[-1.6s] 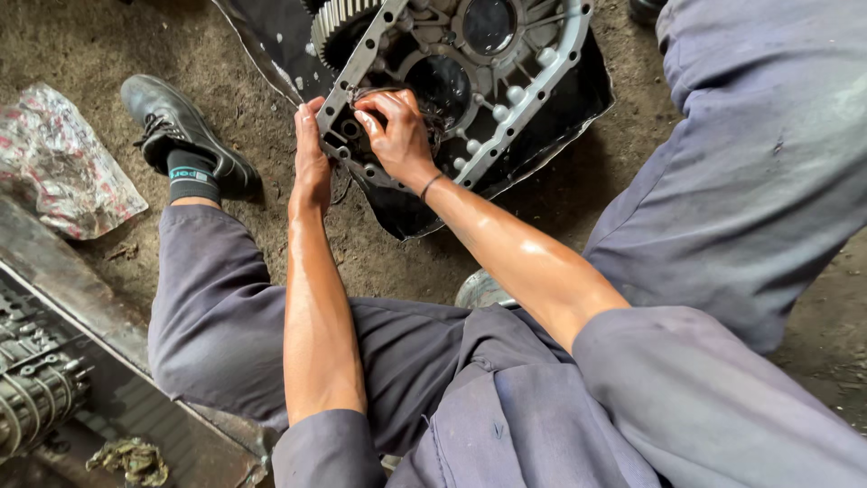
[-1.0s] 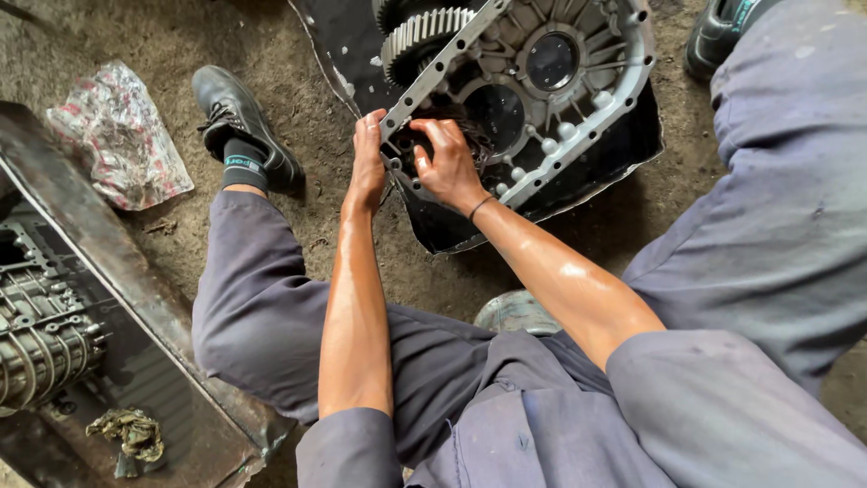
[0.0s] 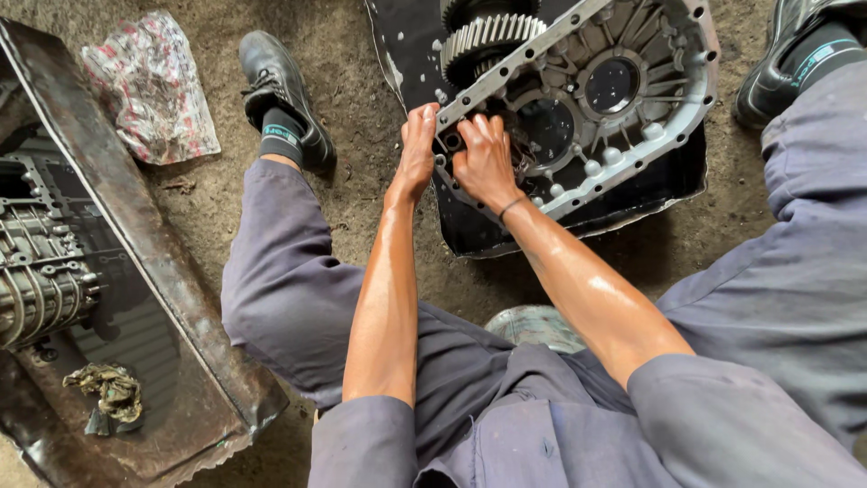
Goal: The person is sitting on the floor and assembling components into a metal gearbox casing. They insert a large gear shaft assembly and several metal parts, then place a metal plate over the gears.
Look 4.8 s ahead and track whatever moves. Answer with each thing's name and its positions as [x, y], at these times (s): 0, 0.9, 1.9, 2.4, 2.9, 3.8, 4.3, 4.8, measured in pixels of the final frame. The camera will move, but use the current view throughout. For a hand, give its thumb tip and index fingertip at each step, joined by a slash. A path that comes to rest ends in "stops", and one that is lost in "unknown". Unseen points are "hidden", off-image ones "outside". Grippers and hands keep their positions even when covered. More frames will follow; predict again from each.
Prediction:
dark oily rag: [512, 146] [511, 136] [487, 140] [476, 157] [486, 173] [491, 186] [493, 180] [493, 155]
left hand: [425, 113]/[435, 108] [420, 109]/[437, 106] [432, 129]/[431, 114] [436, 133]/[427, 118] [431, 130]/[432, 111] [426, 122]/[432, 114] [424, 119]/[433, 113] [422, 115]/[429, 106]
right hand: [465, 154]/[462, 136] [464, 153]/[459, 136] [473, 143]/[465, 130] [483, 143]/[467, 136] [479, 144]/[462, 135] [480, 151]/[456, 139] [486, 155]/[461, 139] [491, 144]/[491, 142]

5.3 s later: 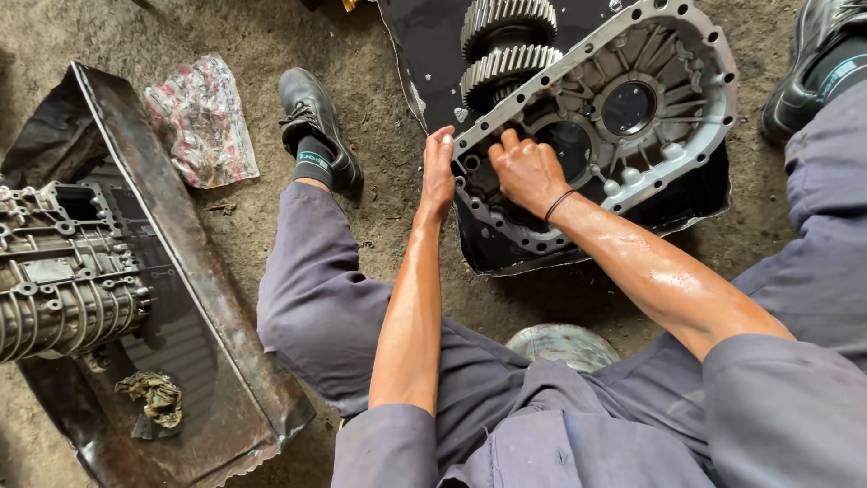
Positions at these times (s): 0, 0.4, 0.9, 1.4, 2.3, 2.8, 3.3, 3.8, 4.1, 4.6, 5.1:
silver gearbox casing cover: [596, 129] [595, 126] [595, 127] [595, 130] [595, 128] [597, 135] [596, 130] [595, 129] [598, 134] [596, 134] [621, 133]
dark oily rag: [512, 187] [509, 174] [520, 178] [503, 191] [498, 177] [500, 186] [502, 182] [530, 184] [514, 175] [561, 172] [592, 133]
left hand: [445, 136]/[452, 129] [445, 134]/[452, 125] [447, 138]/[452, 129] [449, 140]/[454, 130] [448, 138]/[453, 128] [454, 139]/[457, 128] [450, 138]/[454, 125] [452, 134]/[454, 122] [455, 136]/[457, 124] [462, 132]/[463, 120] [485, 125]/[483, 116]
right hand: [508, 164]/[505, 157] [491, 156]/[495, 155] [507, 159]/[506, 151] [492, 167]/[486, 152] [489, 164]/[491, 163] [481, 170]/[478, 162] [486, 165]/[483, 160] [531, 155]/[526, 148] [499, 178]/[494, 168] [596, 116]/[588, 130] [587, 153]/[587, 149]

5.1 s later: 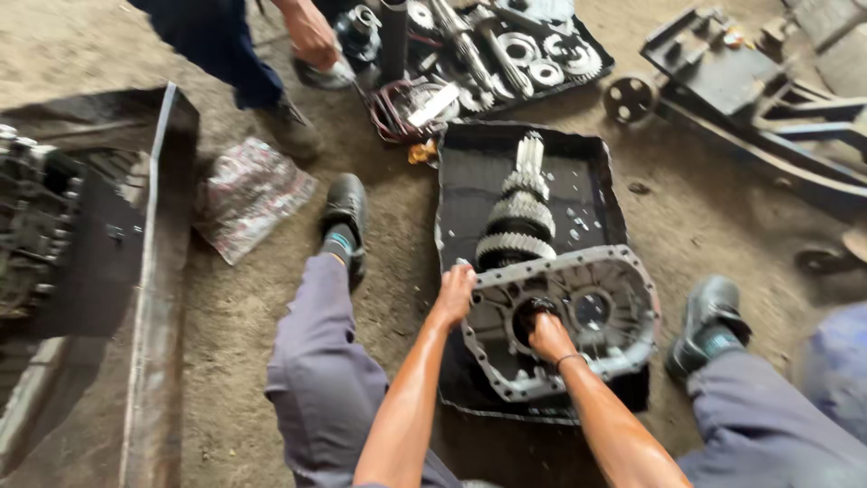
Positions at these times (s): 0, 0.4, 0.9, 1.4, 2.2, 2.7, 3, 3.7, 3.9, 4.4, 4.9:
silver gearbox casing cover: [561, 321] [572, 317] [574, 318] [580, 321] [581, 323] [579, 318] [579, 319] [570, 328] [569, 330] [566, 329] [567, 323]
dark oily rag: [538, 314] [537, 319] [541, 310] [544, 321] [516, 314] [510, 315] stops
left hand: [470, 275]/[468, 269] [478, 273]/[475, 265] [476, 277]/[472, 268] [484, 276]/[484, 268] [488, 275]/[485, 268] [485, 275]/[483, 267] [482, 273]/[479, 265] [472, 284]/[471, 277] stops
right hand: [532, 327]/[531, 325] [519, 330]/[521, 317] [527, 316]/[529, 305] [542, 324]/[538, 313] [502, 317]/[507, 309] [500, 322]/[504, 301] [496, 319]/[503, 301] [493, 314]/[496, 310] [493, 316]/[494, 305] [489, 317]/[492, 308] [494, 317]/[500, 314]

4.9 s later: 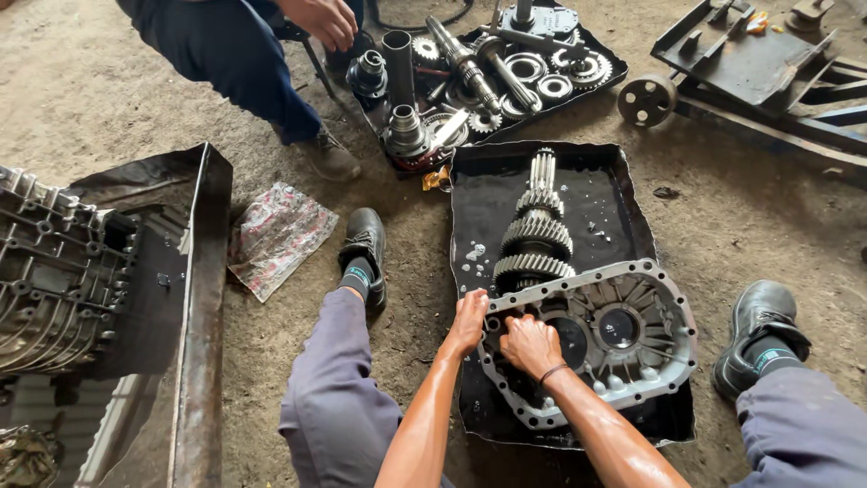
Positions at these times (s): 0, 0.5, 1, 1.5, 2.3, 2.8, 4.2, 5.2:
silver gearbox casing cover: [588, 342] [589, 349] [585, 341] [588, 338] [588, 337] [590, 333] [573, 330] [589, 335]
dark oily rag: [522, 336] [523, 342] [552, 320] [556, 334] [552, 337] [504, 314] [503, 331] [519, 338]
right hand: [507, 337]/[515, 334] [509, 344]/[516, 339] [552, 334]/[552, 321] [540, 337]/[545, 324] [537, 341]/[537, 335] [505, 318]/[508, 304] [499, 331]/[500, 324] [495, 329]/[494, 315]

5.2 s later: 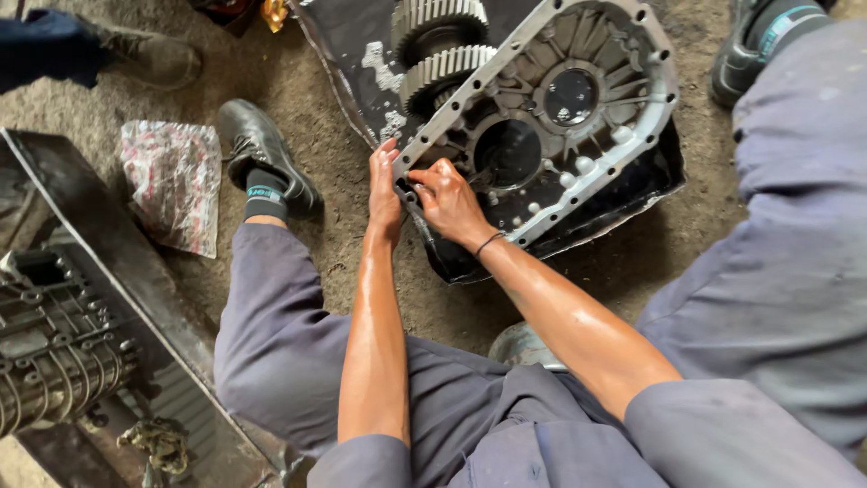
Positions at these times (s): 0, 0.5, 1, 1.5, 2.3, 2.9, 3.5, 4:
dark oily rag: [454, 183] [440, 176] [437, 189] [439, 191] [449, 197] [427, 203] [440, 217] [459, 217]
left hand: [382, 155]/[395, 141] [387, 154]/[398, 139] [386, 150]/[397, 136] [385, 150]/[396, 136] [380, 149]/[395, 133] [382, 147]/[405, 131] [364, 146]/[414, 129] [361, 143]/[419, 130]
right hand: [422, 191]/[414, 175] [435, 193]/[418, 178] [433, 205]/[422, 175] [434, 210]/[422, 172] [458, 216]/[453, 201] [423, 179]/[429, 180] [399, 206]/[403, 206] [401, 200]/[398, 200]

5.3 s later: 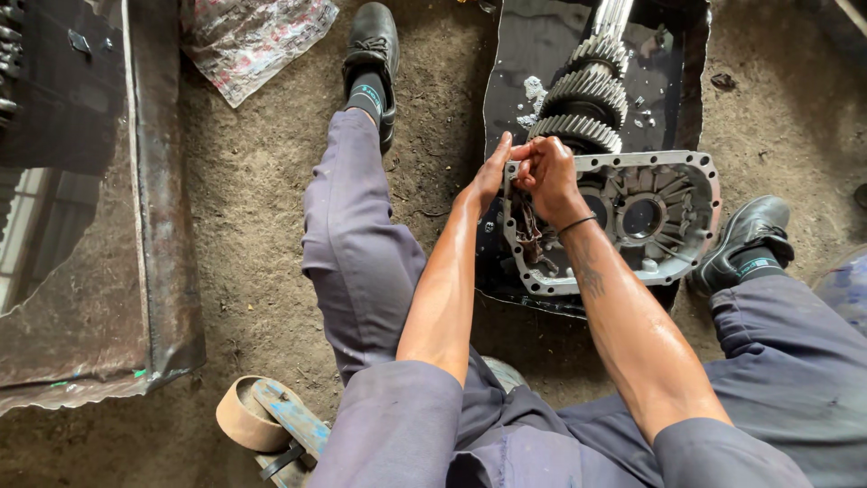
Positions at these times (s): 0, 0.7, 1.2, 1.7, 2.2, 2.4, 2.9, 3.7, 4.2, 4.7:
silver gearbox casing cover: [610, 221] [623, 230] [624, 223] [628, 231] [624, 232] [628, 232] [628, 235] [626, 235] [634, 232] [624, 236]
dark oily rag: [530, 230] [539, 243] [540, 231] [546, 234] [545, 237] [545, 238] [548, 244] [536, 233] [541, 226] hidden
left hand: [505, 134]/[531, 146] [501, 131]/[535, 162] [501, 131]/[538, 147] [507, 140]/[539, 159] [502, 143]/[530, 153] [502, 143]/[534, 155] [500, 143]/[534, 154] [493, 149]/[529, 162] stops
right hand: [539, 139]/[523, 154] [529, 149]/[507, 158] [548, 148]/[527, 153] [542, 151]/[520, 161] [543, 152]/[523, 156] [547, 149]/[524, 155] [537, 144]/[519, 151] [529, 142]/[514, 152] [527, 138]/[514, 150] [522, 130]/[507, 149]

